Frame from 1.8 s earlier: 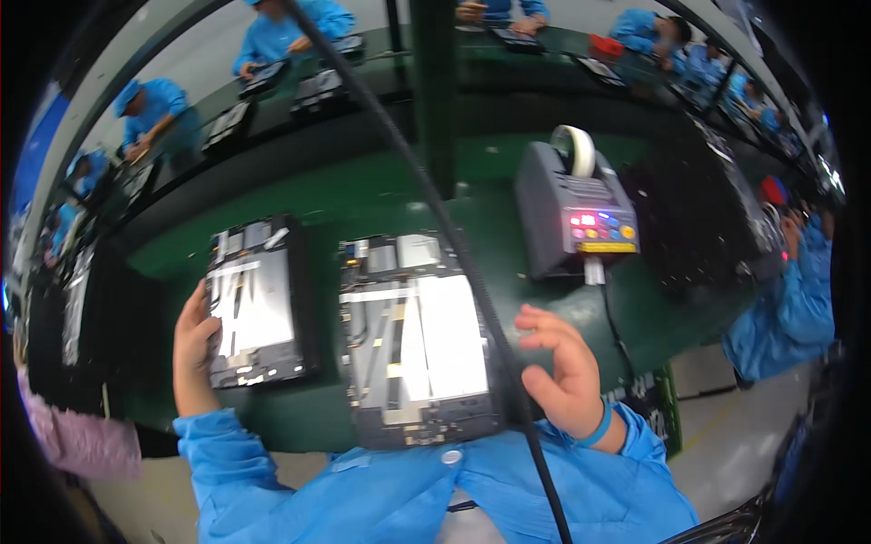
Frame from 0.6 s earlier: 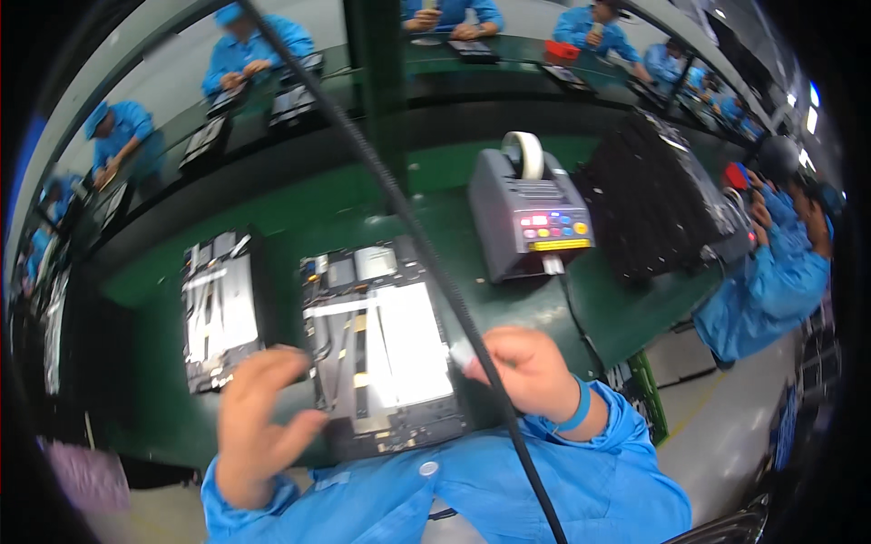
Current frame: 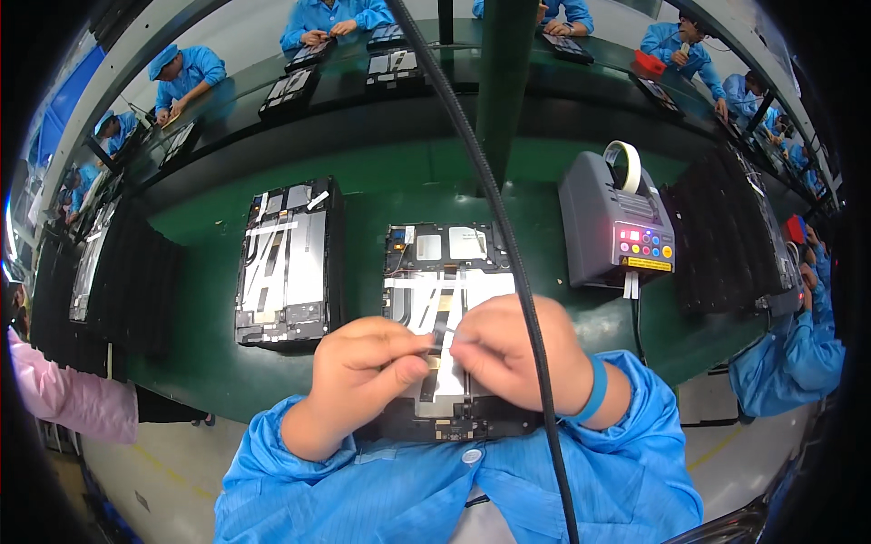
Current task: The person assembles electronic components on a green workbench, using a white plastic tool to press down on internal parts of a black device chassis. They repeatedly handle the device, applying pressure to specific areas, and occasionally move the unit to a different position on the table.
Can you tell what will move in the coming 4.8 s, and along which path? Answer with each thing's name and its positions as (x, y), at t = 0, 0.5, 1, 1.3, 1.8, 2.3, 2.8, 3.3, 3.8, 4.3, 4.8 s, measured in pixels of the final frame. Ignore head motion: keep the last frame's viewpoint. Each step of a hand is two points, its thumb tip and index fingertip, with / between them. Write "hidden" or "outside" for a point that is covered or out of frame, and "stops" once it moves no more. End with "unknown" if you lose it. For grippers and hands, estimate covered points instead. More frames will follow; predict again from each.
white tape strip: hidden (368, 232) (395, 217) (389, 229) (402, 261) (399, 261) (403, 254) (406, 243) (408, 236) (421, 248) hidden
white tape strip: (446, 340) (370, 225) (394, 199) (388, 215) (398, 216) (400, 228) (403, 230) (396, 198) (440, 262) (504, 358) (550, 222)
left hand: (421, 357)/(419, 330) (396, 302)/(389, 274) (397, 300)/(392, 269) (395, 297)/(399, 263) (394, 301)/(399, 268) (394, 301)/(397, 270) (394, 301)/(399, 268) (393, 301)/(399, 266) (399, 301)/(392, 257) (480, 364)/(481, 348) (480, 304)/(493, 261)
right hand: (457, 354)/(464, 344) (405, 256)/(392, 235) (415, 251)/(414, 224) (421, 247)/(416, 228) (414, 251)/(419, 236) (413, 255)/(421, 250) (417, 244)/(428, 244) (419, 234)/(416, 223) (433, 302)/(413, 278) (512, 357)/(512, 344) (537, 270)/(541, 239)

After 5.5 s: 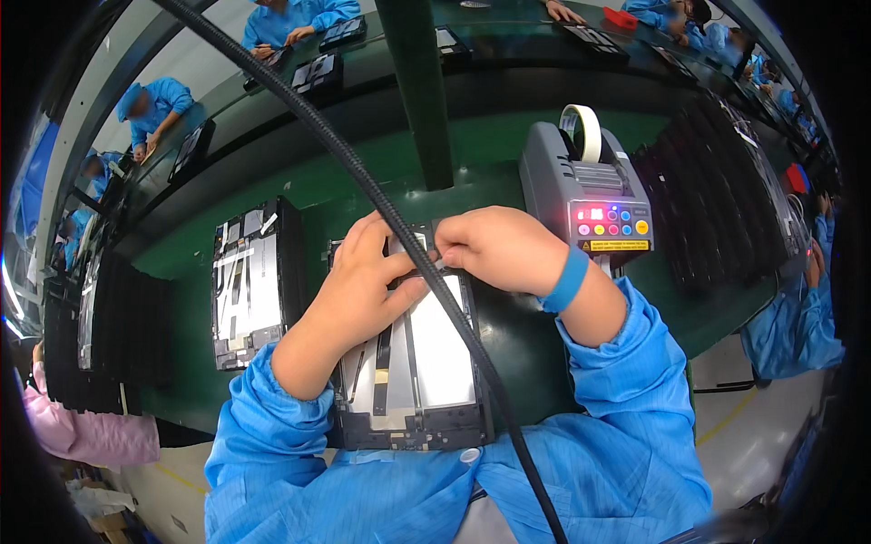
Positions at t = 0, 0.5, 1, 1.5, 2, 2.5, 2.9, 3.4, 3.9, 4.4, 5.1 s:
black tablet chassis with silver panel: (408, 340) (408, 340) (413, 339) (359, 346) (239, 275) (234, 284) stops
white tape strip: hidden hidden hidden (291, 257) (213, 223) (211, 231) stops
white tape strip: hidden hidden hidden (397, 244) (257, 210) (254, 217) stops
white tape strip: hidden hidden hidden hidden (596, 272) (596, 272) (596, 272) (503, 323) (390, 374) (361, 278) (364, 252)
white tape strip: hidden hidden hidden hidden (606, 271) (606, 271) (606, 271) (521, 311) (394, 360) (361, 259) (370, 235)
left hand: (415, 288)/(428, 256) (422, 264)/(426, 254) (412, 251)/(401, 219) (286, 423)/(278, 327) (170, 312)/(199, 266) (178, 313)/(183, 284) (343, 380)/(312, 325) (407, 374)/(363, 307) (389, 374)/(386, 364) (383, 327)/(376, 297) (385, 326)/(390, 290)
right hand: (446, 255)/(452, 250) (445, 248)/(450, 247) (451, 239)/(472, 231) (420, 396)/(456, 298) (263, 296)/(298, 244) (275, 329)/(296, 261) (608, 294)/(612, 284) (500, 348)/(499, 358) (404, 382)/(410, 365) (394, 291)/(390, 272) (401, 277)/(398, 255)

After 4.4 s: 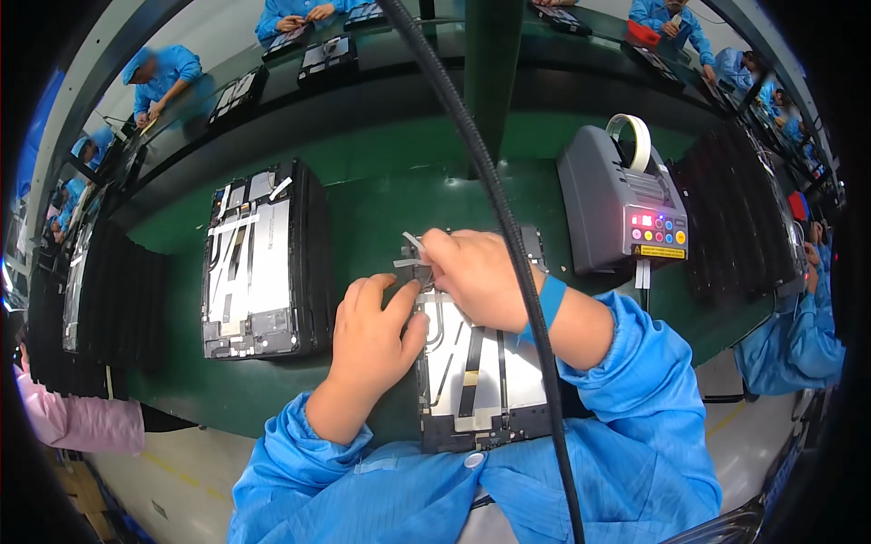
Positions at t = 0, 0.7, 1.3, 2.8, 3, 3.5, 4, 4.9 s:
white tape strip: (407, 262) (411, 235) (427, 283) (435, 267) (436, 265) stops
white tape strip: (414, 242) (425, 217) (428, 247) (423, 222) (437, 243) hidden hidden (575, 385)
left hand: (419, 317)/(415, 285) (419, 317)/(429, 278) (419, 317)/(426, 282) (414, 312)/(424, 278) (414, 311)/(424, 277) (461, 366)/(450, 357) (525, 361)/(523, 323) (533, 394)/(550, 380)
right hand: (437, 279)/(436, 259) (446, 265)/(444, 242) (434, 271)/(437, 256) (455, 254)/(435, 238) (467, 271)/(440, 255) (466, 369)/(452, 346) (548, 361)/(546, 356) (538, 400)/(543, 394)

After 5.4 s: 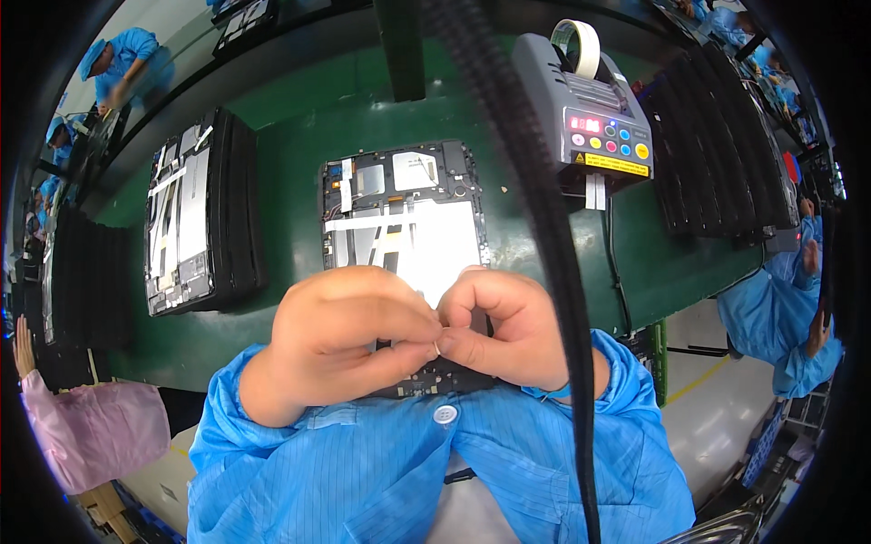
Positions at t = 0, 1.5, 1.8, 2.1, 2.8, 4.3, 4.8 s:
white tape strip: (437, 343) (417, 387) (409, 392) (408, 388) (404, 365) (669, 173) (652, 169)
left hand: (428, 347)/(433, 335) (404, 384)/(405, 366) (405, 394)/(401, 370) (407, 398)/(399, 367) (410, 358)/(387, 348) (568, 220)/(603, 177) (610, 210)/(641, 149)
right hand: (433, 347)/(455, 337) (421, 404)/(450, 389) (417, 399)/(445, 385) (416, 391)/(442, 382) (404, 373)/(424, 368) (670, 173)/(658, 186) (649, 142)/(644, 145)

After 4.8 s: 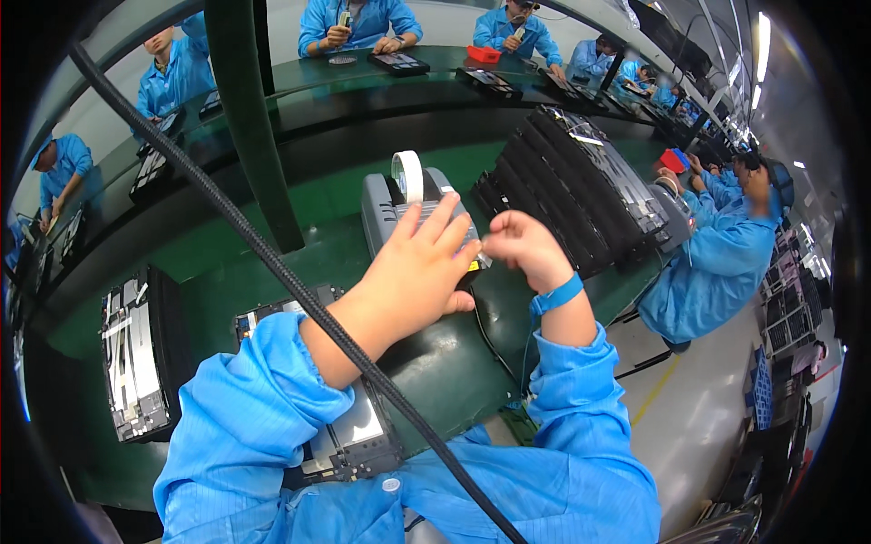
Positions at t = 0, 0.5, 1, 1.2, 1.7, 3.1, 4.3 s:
white tape strip: hidden hidden (392, 279) (324, 405) (312, 423) (357, 366) (331, 284)
left hand: (463, 302)/(475, 243) (366, 374)/(373, 292) (301, 436)/(281, 383) (344, 449)/(315, 386) (297, 436)/(295, 413) (338, 366)/(343, 353) (320, 348)/(327, 321)
right hand: (486, 231)/(487, 233) (457, 195)/(451, 196) (399, 269)/(405, 239) (337, 403)/(328, 378) (324, 421)/(326, 377) (392, 349)/(355, 360) (351, 320)/(338, 283)

